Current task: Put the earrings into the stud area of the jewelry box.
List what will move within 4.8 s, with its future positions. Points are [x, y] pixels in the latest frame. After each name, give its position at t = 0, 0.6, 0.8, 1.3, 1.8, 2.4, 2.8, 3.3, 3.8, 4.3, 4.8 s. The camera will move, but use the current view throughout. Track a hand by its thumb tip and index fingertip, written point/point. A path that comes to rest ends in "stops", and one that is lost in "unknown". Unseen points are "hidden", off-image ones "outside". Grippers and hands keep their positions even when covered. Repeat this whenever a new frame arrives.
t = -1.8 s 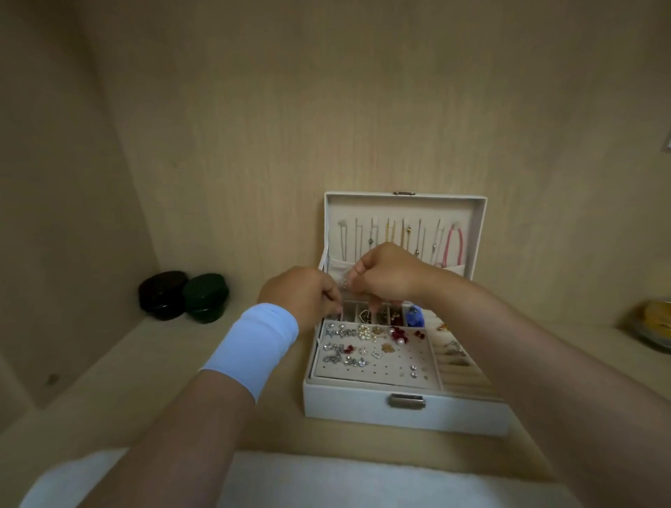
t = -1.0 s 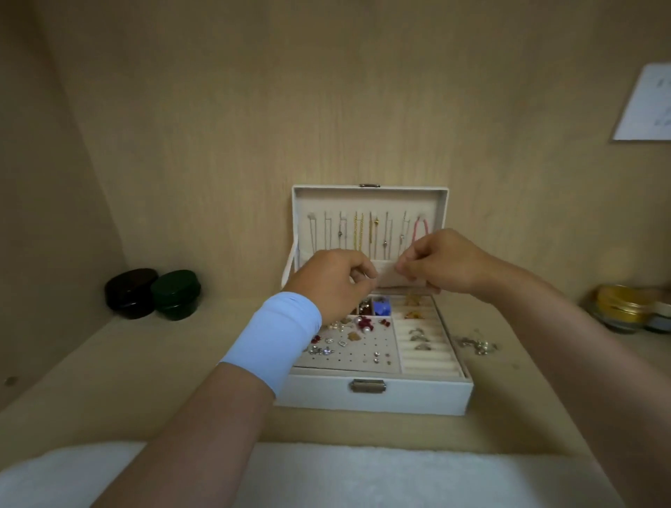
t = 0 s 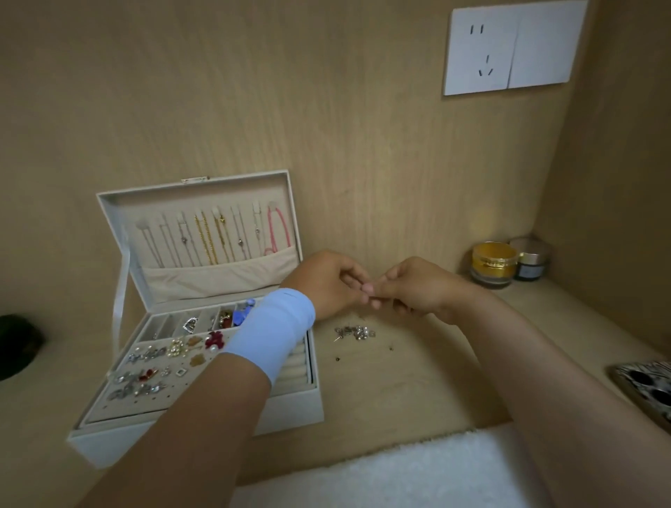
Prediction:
small silver stud earring: [372, 294] [345, 273] [330, 271] [205, 300] [140, 335] [131, 338] [123, 343] [125, 347] [162, 332] [158, 354] [157, 369]
small crystal stud earring: hidden [358, 319] [356, 304] [209, 296] [136, 331] [162, 378] [172, 392] [117, 422] [117, 422] hidden hidden
left hand: [366, 301]/[371, 289] [347, 274]/[345, 272] [329, 270]/[328, 269] [205, 301]/[211, 303] [146, 340]/[146, 338] [129, 338]/[136, 343] [119, 345]/[135, 329] [133, 345]/[129, 309] [131, 342]/[140, 334] [137, 363]/[152, 365] [133, 359]/[147, 362]
right hand: [364, 288]/[367, 303] [357, 317]/[356, 313] [358, 306]/[360, 310] [207, 280]/[205, 289] [125, 352]/[131, 334] [171, 377]/[167, 383] [169, 397]/[174, 400] [103, 364]/[96, 349] [166, 332]/[159, 332] [158, 355]/[154, 351] [163, 366]/[146, 368]

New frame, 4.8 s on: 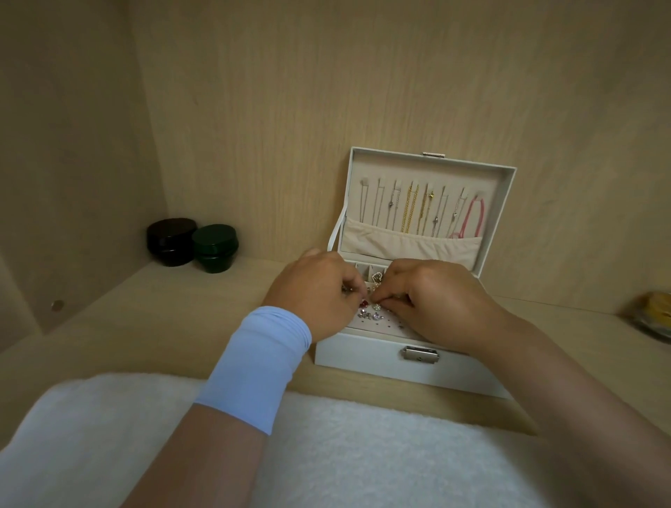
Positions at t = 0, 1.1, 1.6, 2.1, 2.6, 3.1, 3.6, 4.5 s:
tiny gold stud earring: hidden [549, 362] [534, 309] [498, 273] [489, 281] [470, 272] [406, 261] [390, 264]
tiny dark stud earring: [520, 349] [520, 349] [520, 349] [520, 349] [515, 351] [497, 272] [422, 260] [400, 258]
left hand: [362, 287]/[371, 293] [538, 324]/[544, 330] [549, 319]/[545, 308] [513, 271]/[515, 275] [505, 281]/[503, 279] [481, 272]/[496, 265] [410, 262]/[417, 260] [393, 267]/[400, 272]
right hand: [380, 301]/[364, 298] [568, 365]/[559, 351] [548, 305]/[554, 317] [513, 345]/[508, 336] [512, 349]/[512, 348] [486, 272]/[492, 288] [414, 262]/[418, 264] [401, 258]/[396, 258]

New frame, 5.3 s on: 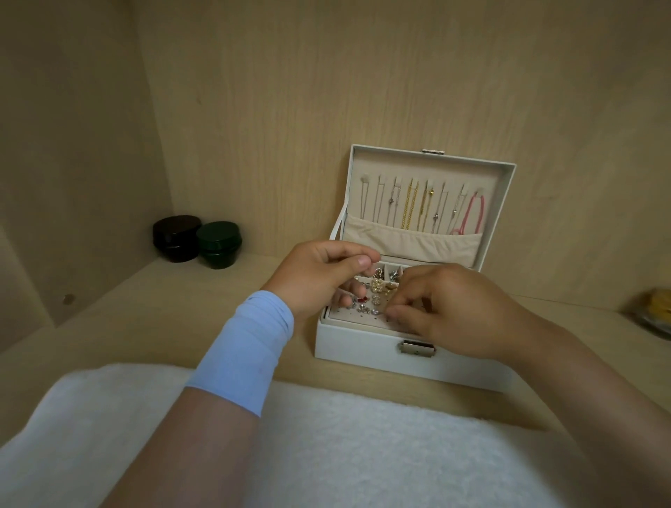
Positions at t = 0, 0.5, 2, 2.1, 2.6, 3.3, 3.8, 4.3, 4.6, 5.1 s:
tiny gold stud earring: [373, 259] [394, 277] [395, 307] [395, 309] hidden hidden hidden hidden hidden hidden
large round crystal stud earring: hidden hidden hidden hidden hidden [526, 329] [552, 292] [541, 279] [494, 252] [423, 241]
thin silver stud earring: hidden hidden hidden hidden hidden hidden [557, 337] [553, 334] [536, 282] [438, 255]
left hand: [366, 263]/[378, 260] [394, 275]/[386, 253] [393, 307]/[393, 303] [392, 308]/[392, 302] [395, 286]/[404, 283] [526, 306]/[525, 310] [550, 299]/[552, 288] [536, 279]/[537, 278] [494, 256]/[507, 241] [424, 241]/[429, 242]
right hand: [387, 310]/[386, 316] [397, 281]/[393, 274] [403, 304]/[397, 303] [402, 308]/[396, 308] [443, 271]/[435, 276] [531, 334]/[523, 326] [554, 288]/[550, 300] [540, 337]/[536, 332] [524, 287]/[524, 287] [431, 255]/[425, 238]

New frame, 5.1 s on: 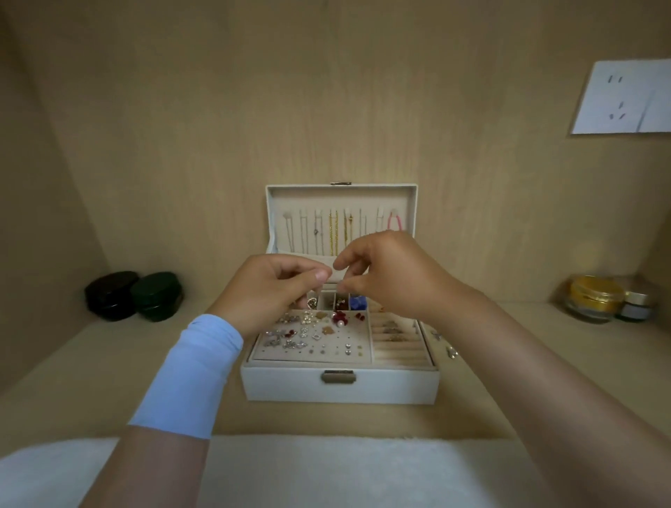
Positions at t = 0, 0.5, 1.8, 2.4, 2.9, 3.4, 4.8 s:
large round crystal stud earring: [327, 272] [292, 276] [315, 292] [318, 287] [343, 305] [266, 336] hidden
thin silver stud earring: [340, 285] [287, 272] hidden hidden hidden hidden hidden
left hand: [327, 273]/[333, 272] [290, 276]/[291, 276] [302, 293]/[312, 291] [311, 294]/[319, 291] [300, 289]/[308, 286] [249, 342]/[258, 334] [391, 291]/[401, 294]
right hand: [342, 283]/[336, 268] [292, 273]/[286, 264] [336, 292]/[328, 296] [318, 293]/[317, 285] [344, 306]/[339, 305] [268, 338]/[264, 334] [450, 307]/[438, 306]

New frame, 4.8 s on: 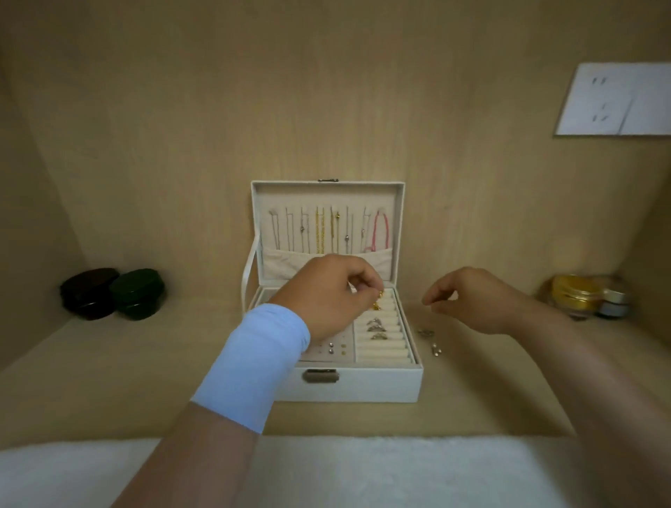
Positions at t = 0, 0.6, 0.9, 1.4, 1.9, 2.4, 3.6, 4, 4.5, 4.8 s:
silver rhinestone earring: [428, 333] [431, 312] [432, 310] [414, 273] [408, 272] [361, 294] [306, 281] [305, 290] [322, 288] [325, 277]
silver rhinestone earring: [421, 334] [421, 334] [421, 334] [421, 334] [421, 326] [375, 279] [340, 312] [327, 323] [329, 331] [329, 331]
left hand: [376, 289]/[386, 292] [425, 303]/[431, 306] [427, 306]/[434, 301] [410, 275]/[418, 272] [408, 269]/[410, 275] [356, 292]/[367, 291] [301, 277]/[323, 278] [297, 289]/[302, 278] [316, 286]/[319, 278] [324, 271]/[328, 279]
right hand: [436, 305]/[424, 304] [426, 323]/[430, 327] [434, 311]/[432, 314] [425, 296]/[430, 307] [427, 316]/[424, 325] [378, 283]/[370, 274] [342, 315]/[342, 312] [327, 321]/[330, 320] [334, 298]/[319, 278] [325, 286]/[321, 274]

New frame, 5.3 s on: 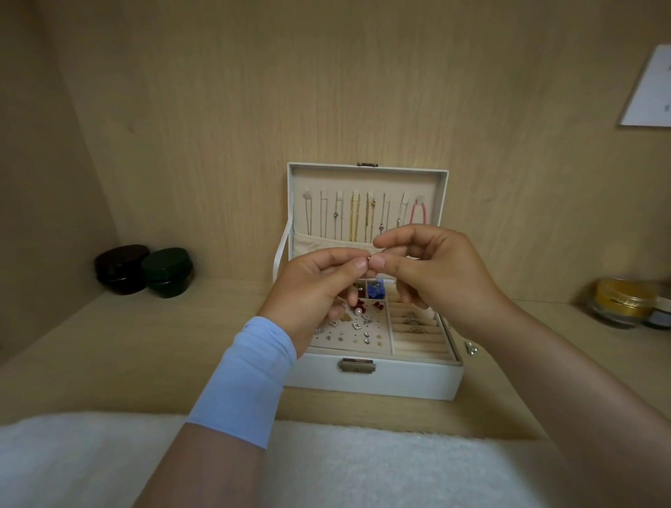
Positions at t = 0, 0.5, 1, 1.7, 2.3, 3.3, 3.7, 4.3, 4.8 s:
silver rhinestone earring: [372, 255] [377, 302] [371, 317] hidden hidden hidden hidden hidden hidden
left hand: [362, 263]/[369, 259] [358, 285]/[364, 288] [368, 307]/[375, 309] [413, 312]/[416, 313] [411, 312]/[417, 312] [413, 296]/[414, 304] [397, 273]/[402, 278] [396, 275]/[402, 279] [413, 302]/[418, 305]
right hand: [376, 260]/[376, 248] [376, 302]/[374, 296] [376, 314]/[371, 314] [424, 322]/[420, 314] [423, 318]/[419, 318] [419, 322]/[422, 316] [430, 314]/[417, 313] [423, 319]/[410, 328] [436, 293]/[435, 296]

